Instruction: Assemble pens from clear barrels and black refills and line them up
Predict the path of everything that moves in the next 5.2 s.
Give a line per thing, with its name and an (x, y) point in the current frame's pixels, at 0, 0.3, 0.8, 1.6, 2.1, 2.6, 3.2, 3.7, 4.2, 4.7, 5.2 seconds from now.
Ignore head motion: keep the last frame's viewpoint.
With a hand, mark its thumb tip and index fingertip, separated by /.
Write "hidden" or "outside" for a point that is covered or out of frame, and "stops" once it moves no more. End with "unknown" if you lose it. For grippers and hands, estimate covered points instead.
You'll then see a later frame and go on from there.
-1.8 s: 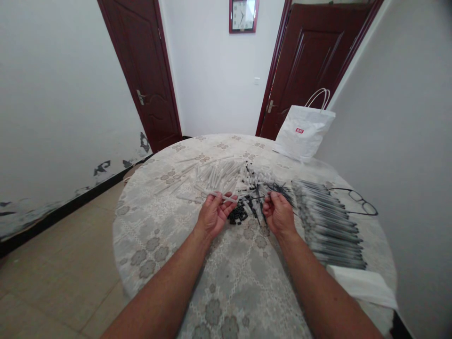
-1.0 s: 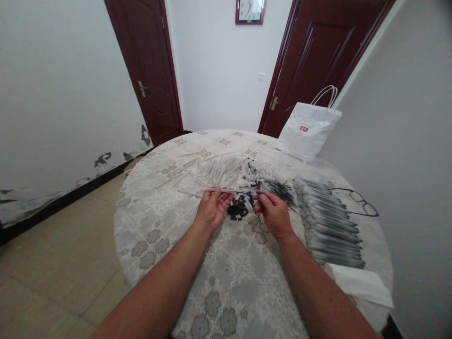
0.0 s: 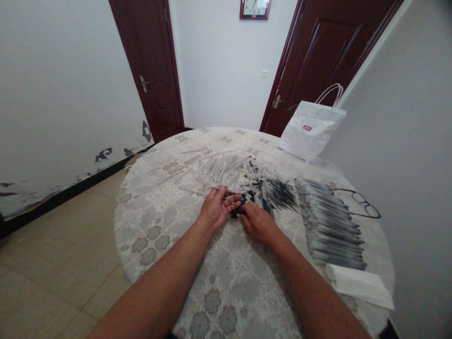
clear pen barrel: (227, 192) (231, 193) (231, 192) (233, 194) stops
left hand: (226, 186)/(225, 191) (230, 187)/(228, 190) (234, 190)/(230, 190) (234, 191)/(234, 195) (236, 192)/(235, 194) stops
right hand: (242, 215)/(240, 214) (250, 200)/(249, 198) (249, 201)/(249, 197) (252, 203)/(248, 200) (253, 200)/(249, 206) (253, 202)/(251, 212) (253, 202)/(251, 214) (253, 202)/(251, 210) (252, 203)/(251, 206) (252, 203)/(250, 204) (254, 201)/(252, 212)

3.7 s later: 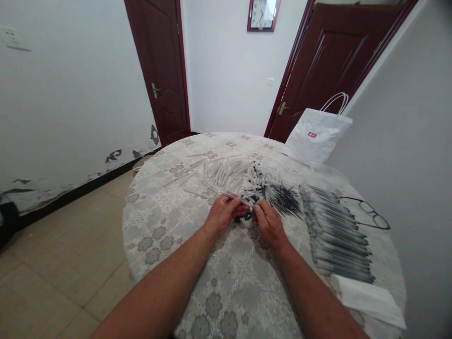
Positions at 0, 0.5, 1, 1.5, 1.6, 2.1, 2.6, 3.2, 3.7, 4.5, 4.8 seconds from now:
clear pen barrel: (239, 199) (240, 199) (239, 197) (241, 198) (241, 198) (242, 199) (243, 199) (262, 193) (266, 193) (250, 199) (247, 198)
left hand: (242, 198)/(240, 198) (241, 198)/(239, 198) (241, 197)/(239, 198) (242, 197)/(241, 199) (241, 197)/(242, 199) (242, 198)/(242, 199) (242, 198)/(243, 202) (229, 199)/(231, 197) (244, 200)/(241, 199) (227, 193)/(228, 190) (228, 194)/(229, 191)
right hand: (256, 207)/(254, 214) (256, 207)/(254, 210) (255, 207)/(254, 209) (257, 205)/(256, 217) (258, 204)/(256, 216) (259, 205)/(257, 216) (257, 207)/(252, 204) (273, 201)/(270, 197) (276, 200)/(272, 196) (264, 205)/(261, 202) (263, 206)/(260, 202)

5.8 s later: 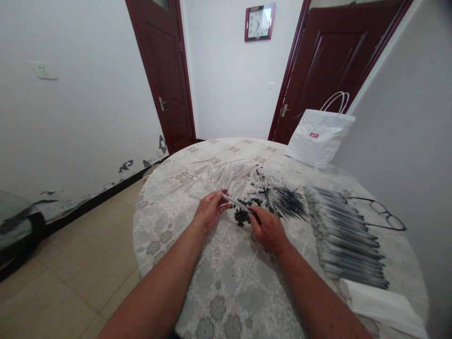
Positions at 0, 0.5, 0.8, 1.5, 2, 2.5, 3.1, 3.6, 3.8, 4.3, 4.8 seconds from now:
clear pen barrel: (238, 203) (237, 203) (239, 204) (243, 204) (285, 191) (340, 201) hidden hidden hidden hidden hidden
left hand: (224, 193)/(227, 191) (224, 192)/(227, 193) (225, 194)/(227, 194) (233, 195)/(235, 194) (239, 203)/(239, 208) (239, 203)/(239, 209) (237, 203)/(239, 207) (237, 205)/(239, 205) (234, 204)/(235, 203) (230, 205)/(231, 202) (200, 200)/(203, 193)
right hand: (251, 216)/(246, 209) (250, 216)/(245, 209) (250, 212)/(249, 213) (252, 210)/(250, 209) (290, 203)/(288, 202) (351, 207)/(346, 206) (305, 202)/(300, 199) (274, 215)/(278, 215) (277, 214)/(280, 214) (284, 209)/(283, 211) (285, 206)/(286, 207)

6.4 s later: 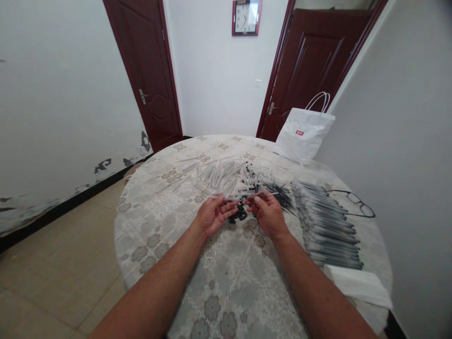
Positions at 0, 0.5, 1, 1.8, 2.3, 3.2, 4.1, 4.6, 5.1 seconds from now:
clear pen barrel: (220, 197) (224, 197) (235, 204) (220, 198) (219, 197) (225, 197) stops
left hand: (225, 197)/(223, 198) (226, 198)/(225, 196) (233, 204)/(233, 201) (217, 194)/(219, 197) (220, 194)/(218, 197) (228, 198)/(225, 197) (231, 199)/(227, 198) stops
right hand: (255, 198)/(257, 197) (249, 202)/(248, 200) (262, 196)/(252, 188) (259, 210)/(256, 208) (255, 215)/(255, 213) (243, 206)/(242, 201) stops

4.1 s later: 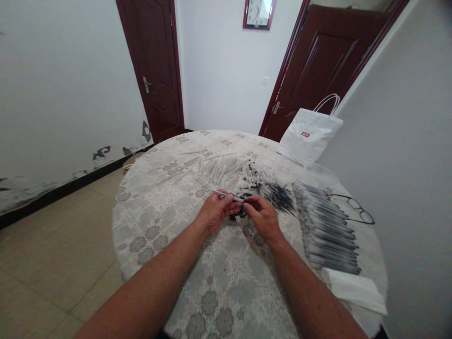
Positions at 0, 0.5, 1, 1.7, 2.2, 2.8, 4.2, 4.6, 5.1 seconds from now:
right hand: (245, 205)/(245, 201) (245, 204)/(244, 202) (245, 206)/(246, 201) (245, 208)/(245, 205) (247, 207)/(247, 205) (247, 207)/(246, 207) (251, 200)/(249, 213) stops

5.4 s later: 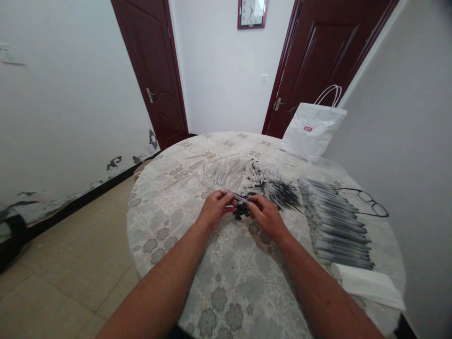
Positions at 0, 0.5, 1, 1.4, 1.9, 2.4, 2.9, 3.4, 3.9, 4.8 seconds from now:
clear pen barrel: (237, 197) (257, 186) (260, 188) (258, 187) (256, 188) (244, 192) (239, 196) (236, 197) (230, 198) (232, 200)
left hand: (233, 194)/(233, 194) (223, 197)/(225, 192) (236, 197)/(233, 192) (230, 198)/(229, 197) (230, 198)/(230, 193) (224, 193)/(224, 186) (218, 192)/(219, 187) (222, 193)/(222, 187) (217, 189)/(218, 188) (228, 192)/(229, 191)
right hand: (249, 203)/(246, 201) (266, 196)/(263, 194) (268, 195)/(265, 193) (267, 196)/(263, 193) (267, 196)/(263, 193) (261, 200)/(257, 197) (256, 203)/(253, 199) (251, 205)/(247, 202) (244, 211)/(238, 204) (241, 211)/(238, 213)

